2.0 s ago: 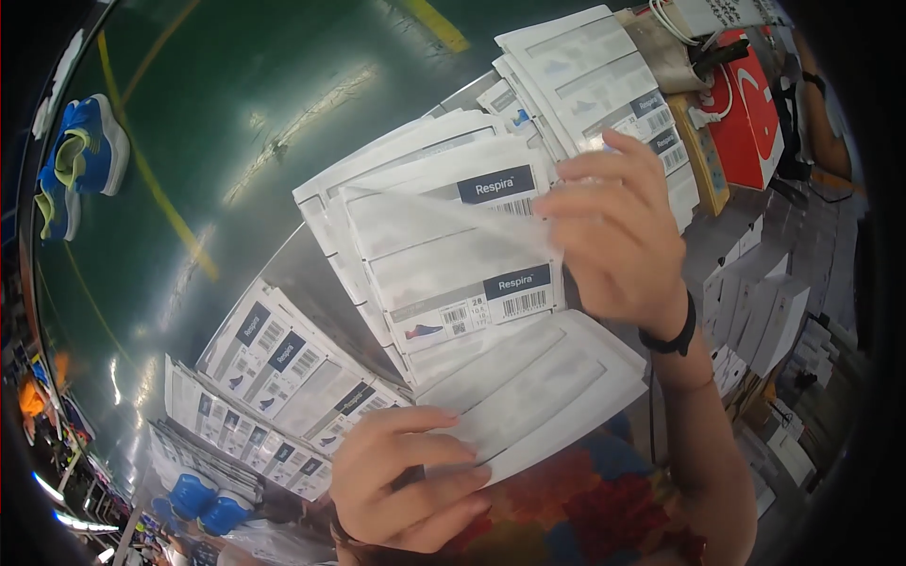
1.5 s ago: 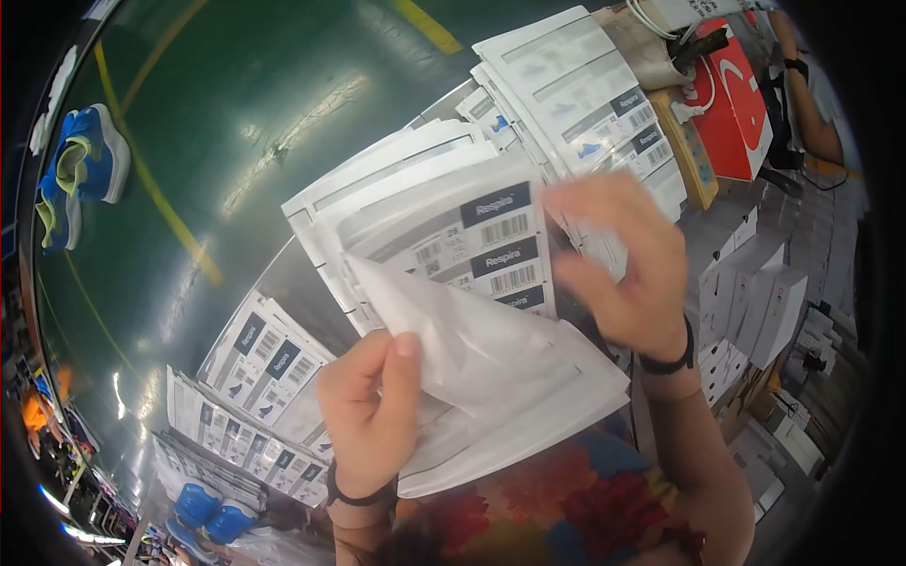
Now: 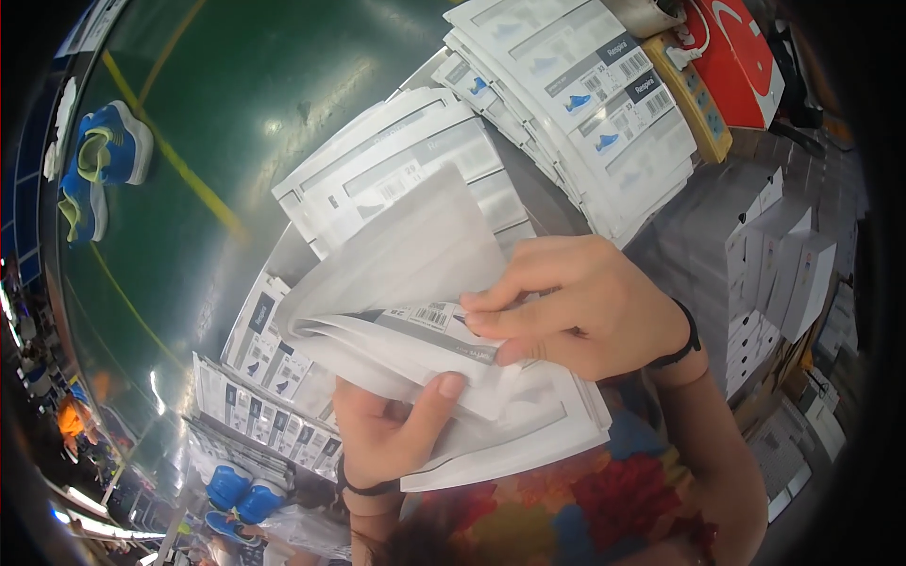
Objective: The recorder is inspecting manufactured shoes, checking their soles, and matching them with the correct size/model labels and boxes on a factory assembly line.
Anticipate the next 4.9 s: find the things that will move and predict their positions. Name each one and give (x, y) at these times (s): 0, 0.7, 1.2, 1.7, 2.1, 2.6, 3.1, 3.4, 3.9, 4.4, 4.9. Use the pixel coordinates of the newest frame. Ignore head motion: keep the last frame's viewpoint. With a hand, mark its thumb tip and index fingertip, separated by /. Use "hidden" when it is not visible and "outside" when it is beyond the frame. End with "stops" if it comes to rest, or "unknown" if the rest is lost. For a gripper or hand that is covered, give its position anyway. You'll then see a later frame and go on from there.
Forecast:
stack of label sheets with dark shoe pictures: (432, 304) (430, 325) (433, 330) (433, 332) (433, 329) (429, 324) (423, 332) (349, 385) (314, 450) (315, 440) (387, 373)
left hand: (450, 383)/(438, 349) (459, 397)/(444, 363) (466, 408)/(439, 363) (459, 402)/(431, 353) (453, 393)/(438, 353) (471, 409)/(434, 351) (465, 389)/(465, 358) (474, 378)/(479, 358) (480, 364)/(490, 344) (474, 350)/(487, 334) (422, 237)/(473, 252)
right hand: (501, 352)/(483, 323) (506, 341)/(503, 331) (489, 338)/(484, 316) (498, 356)/(477, 316) (503, 358)/(476, 318) (490, 367)/(467, 328) (507, 361)/(482, 336) (512, 312)/(507, 297) (520, 282)/(525, 270) (524, 268)/(529, 263) (580, 101)/(531, 103)

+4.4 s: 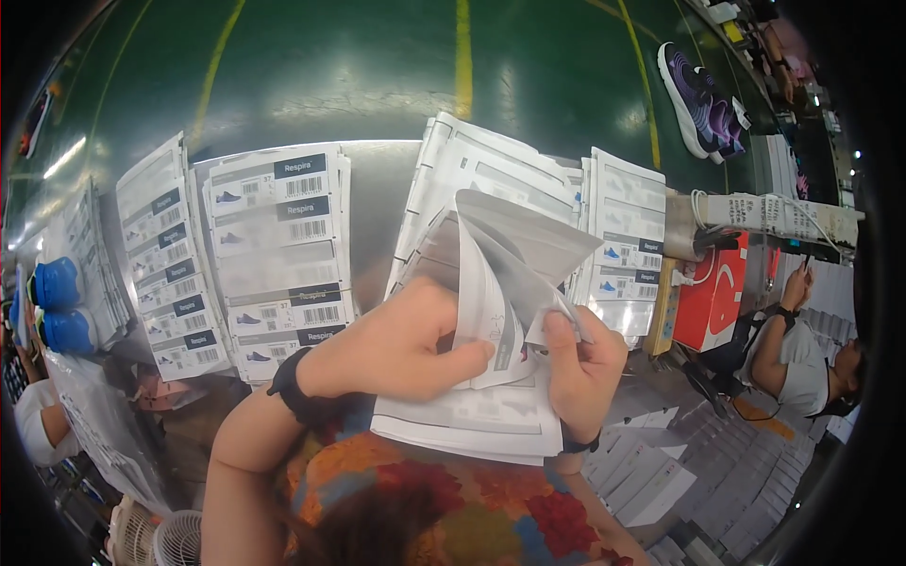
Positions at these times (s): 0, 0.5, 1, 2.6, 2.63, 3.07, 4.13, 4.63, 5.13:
stack of label sheets with dark shoe pictures: (488, 290) (512, 296) (460, 357) (356, 251) (356, 251) (356, 251) (469, 285) (374, 309) (505, 290)
blue left sneaker with lime lining: outside outside outside outside outside outside (180, 381) stops
blue right sneaker with lime lining: outside outside outside outside outside outside (302, 239) stops
left hand: (479, 349)/(488, 346) (525, 244)/(514, 285) (470, 295)/(449, 217) (358, 152)/(378, 150) (356, 157)/(376, 155) (355, 166)/(375, 164) (404, 343)/(408, 257) (387, 229)/(399, 171) (385, 322)/(368, 212)
right hand: (546, 319)/(537, 321) (617, 260)/(582, 237) (605, 265)/(607, 234) outside outside outside (526, 254)/(523, 235) (350, 418)/(357, 282) (537, 325)/(544, 261)

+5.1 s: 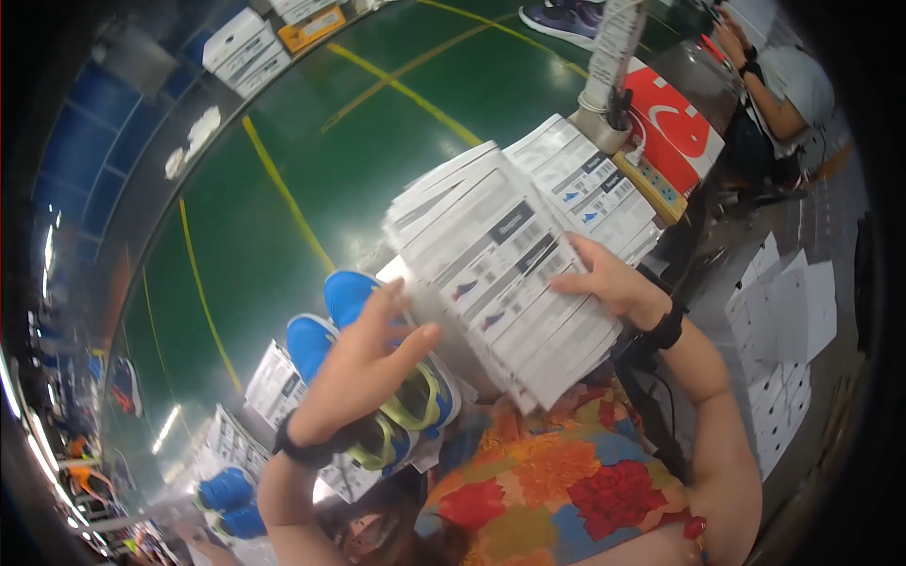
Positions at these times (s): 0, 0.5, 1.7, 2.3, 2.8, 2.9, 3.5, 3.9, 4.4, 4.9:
stack of label sheets with dark shoe pictures: (503, 276) (511, 245) stops
blue left sneaker with lime lining: (337, 385) (342, 386) (340, 397) (182, 329) (270, 298) (274, 295) (297, 295) (314, 300) (253, 248) (275, 248)
blue right sneaker with lime lining: (394, 347) (394, 347) (432, 356) (433, 180) (423, 236) (422, 234) (401, 276) (403, 274) (330, 209) (313, 191)
left hand: (432, 332)/(399, 294) (361, 424)/(320, 398) (329, 361)/(330, 363) (163, 469)/(144, 389) (230, 340)/(254, 289) (240, 337)/(265, 291) (293, 353)/(301, 303) (311, 349)/(317, 313) (232, 267)/(229, 270) (370, 222)/(312, 183)
right hand: (551, 280)/(538, 242) (493, 366)/(475, 313) (353, 323)/(362, 323) (563, 89)/(451, 86) (447, 228)/(406, 257) (452, 223)/(409, 255) (431, 270)/(408, 277) (434, 268)/(410, 273) (330, 199)/(374, 183) (414, 117)/(425, 114)

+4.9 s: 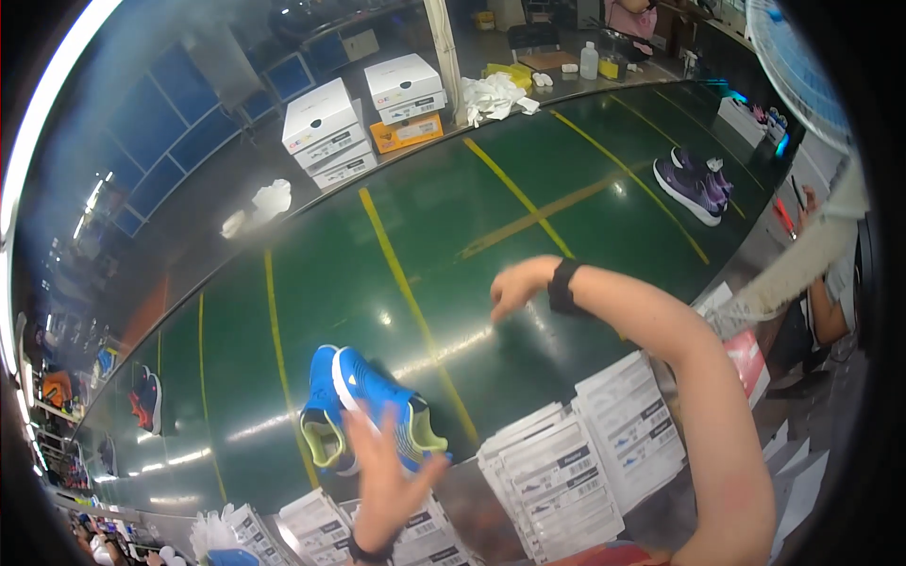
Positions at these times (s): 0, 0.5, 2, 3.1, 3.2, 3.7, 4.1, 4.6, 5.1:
blue right sneaker with lime lining: (389, 408) (397, 372) (404, 397) (458, 354) stops
stack of label sheets with blue shoe pictures: (631, 424) (631, 424) (631, 424) (565, 469) (564, 470) (565, 472) (550, 468) (538, 474) (534, 485)
left hand: (445, 465)/(393, 408) (562, 498)/(607, 443) (450, 403)/(444, 384) (598, 494)/(613, 491) (597, 495)/(612, 493) (604, 496)/(613, 497) (602, 492)/(609, 496) (599, 496)/(619, 489) (588, 499)/(598, 500)
right hand: (496, 321)/(504, 308) (486, 155)/(491, 145) (658, 533)/(662, 523) (653, 487)/(675, 467) (653, 488)/(676, 467) (645, 537)/(652, 514) (640, 512)/(648, 495) (638, 504)/(654, 482) (636, 538)/(637, 525)

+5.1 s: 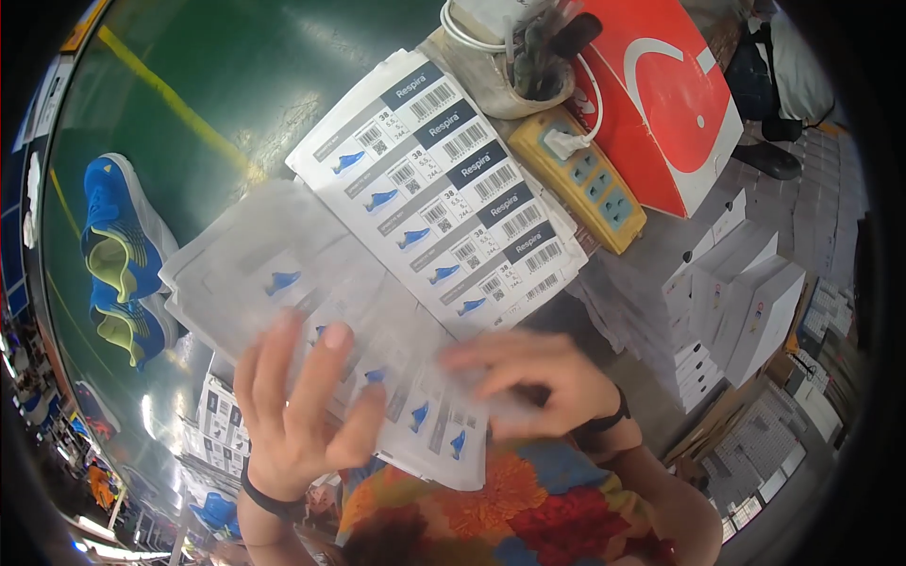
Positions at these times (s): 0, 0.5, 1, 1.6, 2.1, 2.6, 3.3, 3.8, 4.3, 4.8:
blue left sneaker with lime lining: (130, 325) (130, 325) (130, 325) (130, 325) (130, 325) (130, 325) (99, 371) (116, 259) (159, 218) (159, 218)
smaller blue left sneaker: hidden hidden (240, 527) (240, 527) (240, 527) (240, 527) (240, 527) (240, 527) (246, 501) (238, 516)
stack of label sheets with blue shoe pictures: (382, 276) (377, 282) (436, 193) stops
label sheet with blue shoe pictures: (442, 191) (434, 196) (680, 197) (392, 218) (417, 162) (391, 234) (441, 184) stops
single shoe label strip: (498, 280) (499, 279) (645, 393) (516, 414) (553, 446) (287, 243) (122, 158) stops
left hand: (348, 377)/(356, 388) (349, 361)/(354, 369) (550, 426)/(567, 317) (440, 343)/(415, 267) (436, 238)/(435, 213) (331, 414)/(254, 359) (198, 430)/(168, 432) (165, 267)/(142, 271) (196, 496)/(191, 510) (200, 506)/(199, 508)
right hand: (494, 417)/(487, 395) (531, 270)/(559, 250) (695, 384)/(718, 353) (588, 336)/(611, 328) (632, 399)/(640, 407) (297, 236)/(313, 157) (126, 179)/(152, 72) (296, 390)/(248, 342) (353, 489)/(324, 450) (318, 487)/(290, 451)

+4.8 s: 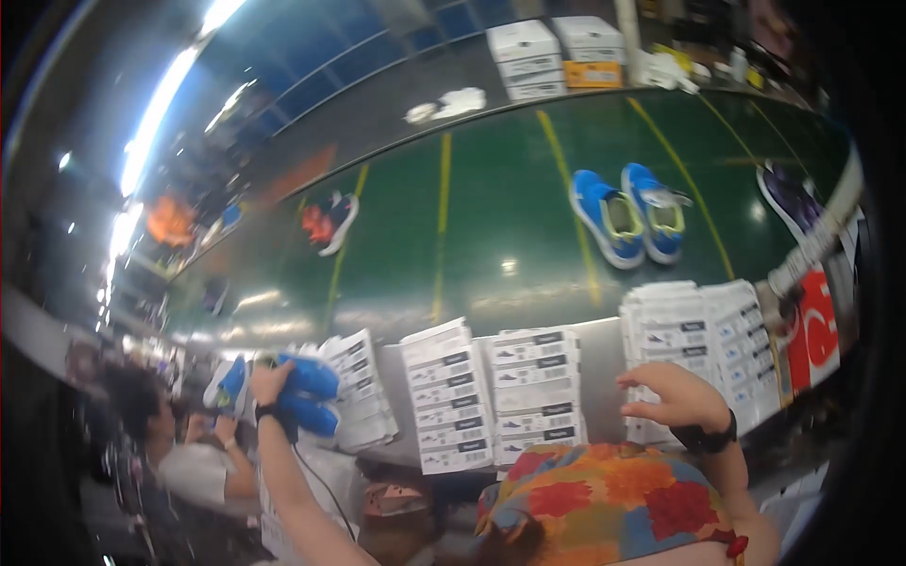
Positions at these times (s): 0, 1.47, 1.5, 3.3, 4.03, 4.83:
smaller blue left sneaker: (304, 412) (516, 399) (516, 401) (498, 350) (497, 378) (560, 334)
smaller blue right sneaker: (302, 376) (568, 375) (568, 375) (604, 328) (565, 358) (586, 330)
left hand: (293, 363)/(280, 362) (513, 351)/(510, 356) (513, 351)/(509, 357) (465, 397)/(443, 352) (489, 406)/(479, 370) (699, 367)/(737, 324)
right hand: (624, 417)/(621, 386) (543, 336)/(548, 343) (543, 334)/(548, 341) (610, 362)/(607, 312) (575, 393)/(578, 353) (742, 405)/(746, 406)

